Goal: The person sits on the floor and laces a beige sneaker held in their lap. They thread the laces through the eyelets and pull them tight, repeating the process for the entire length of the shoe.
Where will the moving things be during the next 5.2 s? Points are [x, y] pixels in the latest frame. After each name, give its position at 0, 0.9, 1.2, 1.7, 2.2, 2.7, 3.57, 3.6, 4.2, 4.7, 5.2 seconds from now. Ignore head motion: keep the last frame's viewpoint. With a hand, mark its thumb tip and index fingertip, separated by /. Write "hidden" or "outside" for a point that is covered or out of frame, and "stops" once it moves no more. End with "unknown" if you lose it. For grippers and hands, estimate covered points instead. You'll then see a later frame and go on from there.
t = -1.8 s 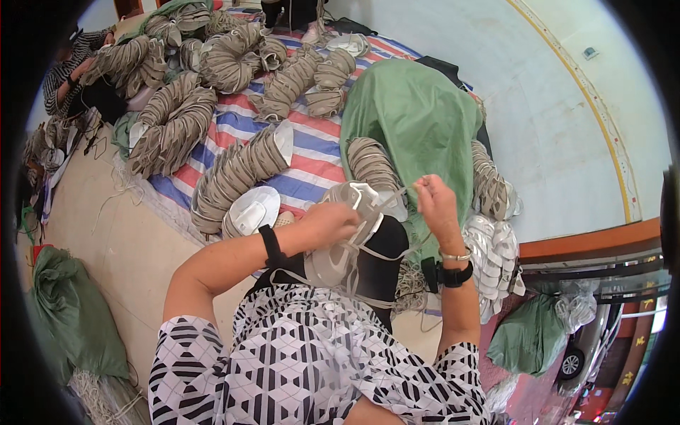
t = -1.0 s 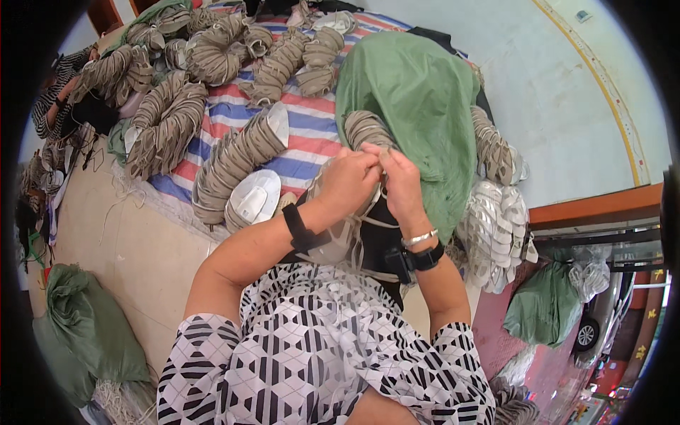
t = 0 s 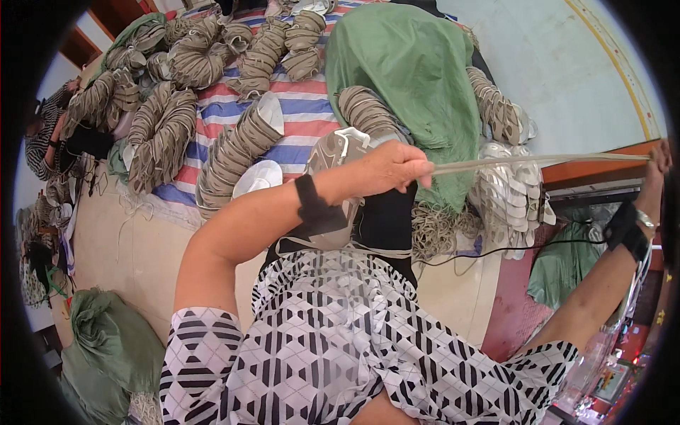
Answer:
beige shoelace: [478, 165] [351, 196] [355, 196] [378, 198] [390, 173] [379, 143] [381, 123] [381, 119] [369, 134] [364, 136] [368, 140]
left hand: [432, 169]/[425, 187] [311, 194]/[314, 189] [325, 202]/[317, 198] [344, 205]/[351, 196] [347, 210]/[346, 203] [333, 210]/[332, 191] [338, 218]/[332, 190] [339, 220]/[332, 191] [345, 203]/[342, 196] [364, 209]/[362, 202] [348, 216]/[347, 217]
right hand: [653, 143]/[653, 135] [359, 207]/[363, 204] [359, 205]/[364, 203] [382, 213]/[388, 210] [418, 146]/[424, 163] [404, 67]/[406, 90] [401, 39]/[407, 63] [400, 33]/[406, 57] [391, 61]/[427, 80] [388, 60]/[410, 79] [401, 75]/[449, 91]

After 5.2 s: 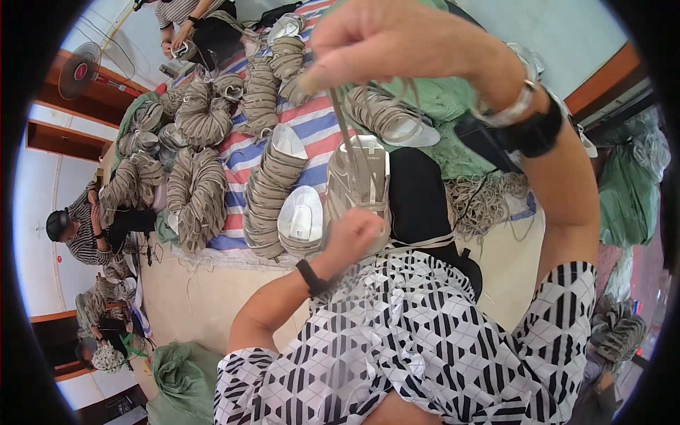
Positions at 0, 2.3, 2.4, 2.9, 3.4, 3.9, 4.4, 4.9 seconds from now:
beige shoelace: [352, 149] [371, 207] [370, 205] [368, 203] [368, 204] [368, 203] [364, 207] [361, 207]
left hand: [376, 220]/[376, 221] [347, 214]/[342, 220] [342, 210]/[338, 214] [342, 197]/[346, 207] [345, 195]/[350, 207] [346, 193]/[349, 205] [349, 201]/[340, 198] [339, 205]/[333, 196]
right hand: [310, 92]/[373, 76] [394, 199]/[399, 197] [392, 197]/[397, 196] [388, 192]/[394, 191] [392, 191]/[393, 196] [386, 193]/[387, 192] [387, 194]/[385, 188] [381, 205]/[377, 195]

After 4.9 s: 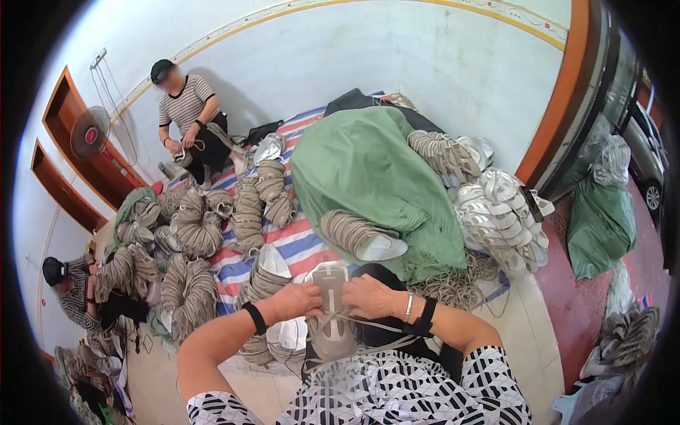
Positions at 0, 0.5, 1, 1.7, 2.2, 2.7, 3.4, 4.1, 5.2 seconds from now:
beige shoelace: [338, 317] [348, 318] [343, 315] [339, 313] [339, 306] [336, 302] [334, 304] stops
left hand: [319, 315]/[314, 308] [329, 303]/[328, 301] [347, 293]/[346, 295] [327, 287]/[328, 292] [255, 267]/[255, 265] [169, 272]/[169, 268] [300, 317]/[301, 299] [316, 318]/[315, 312] [315, 306]/[312, 304]
right hand: [354, 314]/[350, 305] [359, 309]/[355, 305] [361, 308]/[355, 302] [361, 311]/[354, 302] [393, 268]/[389, 274] [491, 246]/[484, 235] [373, 334]/[371, 333] [361, 293]/[362, 297] [362, 317]/[360, 319]

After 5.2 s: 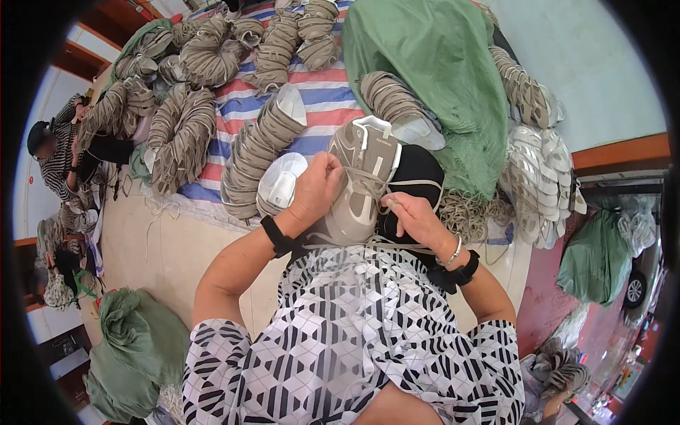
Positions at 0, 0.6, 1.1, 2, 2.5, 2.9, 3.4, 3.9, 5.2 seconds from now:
left hand: [340, 171]/[336, 166] [338, 148]/[339, 142] [261, 105]/[261, 98] [241, 123]/[251, 122] [301, 149]/[303, 131] [331, 159]/[336, 151] [348, 169]/[341, 179] [361, 168]/[346, 166] [379, 141]/[381, 147]
right hand: [391, 204]/[385, 204] [415, 197]/[414, 209] [403, 165]/[395, 174] [460, 202]/[458, 204] [398, 185]/[397, 187] [387, 182]/[392, 182] [390, 183]/[391, 186] [390, 184]/[391, 186] [401, 146]/[399, 150]

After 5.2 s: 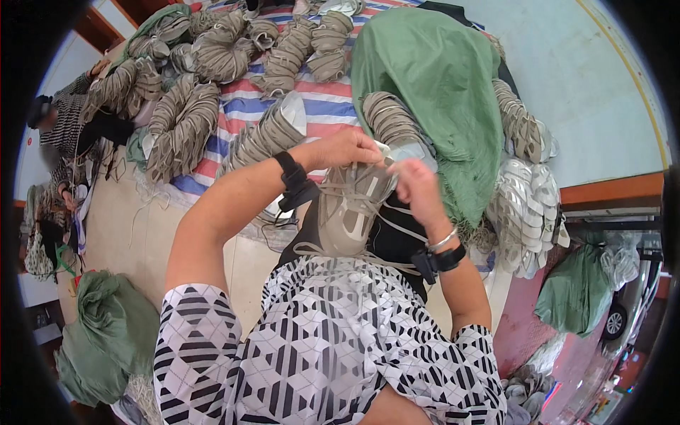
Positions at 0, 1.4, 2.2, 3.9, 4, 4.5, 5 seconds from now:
left hand: [378, 161]/[378, 167] [334, 159]/[332, 163] [356, 166]/[364, 157] [342, 174]/[341, 169] [332, 148]/[334, 144] [268, 118]/[274, 123] [300, 156]/[301, 164]
right hand: [398, 168]/[395, 171] [471, 198]/[465, 199] [424, 184]/[424, 185] [404, 194]/[404, 194] [392, 198]/[391, 198] [386, 204]/[389, 203] [462, 244]/[457, 240]

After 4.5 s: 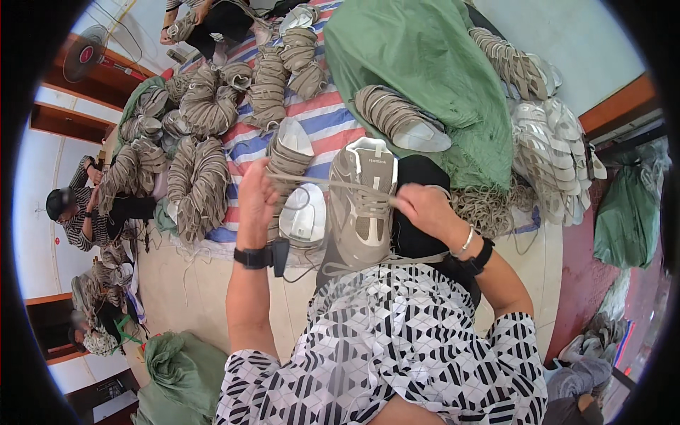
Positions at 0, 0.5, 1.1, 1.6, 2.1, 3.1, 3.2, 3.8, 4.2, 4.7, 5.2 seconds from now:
beige shoelace: [361, 192] [374, 197] [371, 197] [372, 198] [370, 197] [371, 198] [371, 198] [372, 196] [365, 201] [367, 203] [399, 188]
left hand: [257, 160]/[264, 163] [302, 182]/[308, 189] [333, 193]/[336, 192] [338, 201]/[339, 195] [337, 194]/[342, 195] [348, 188]/[349, 198] [348, 188]/[348, 197] [348, 179]/[339, 184] [338, 188]/[343, 179] [355, 188]/[354, 184] [366, 169]/[369, 162]
right hand: [399, 200]/[403, 198] [498, 210]/[493, 208] [434, 160]/[431, 156] [423, 170]/[424, 161] [400, 193]/[402, 195] [399, 195]/[397, 197] [399, 195]/[397, 197] [388, 190]/[389, 186] [379, 190]/[380, 185] [378, 191]/[376, 185] [417, 123]/[409, 128]

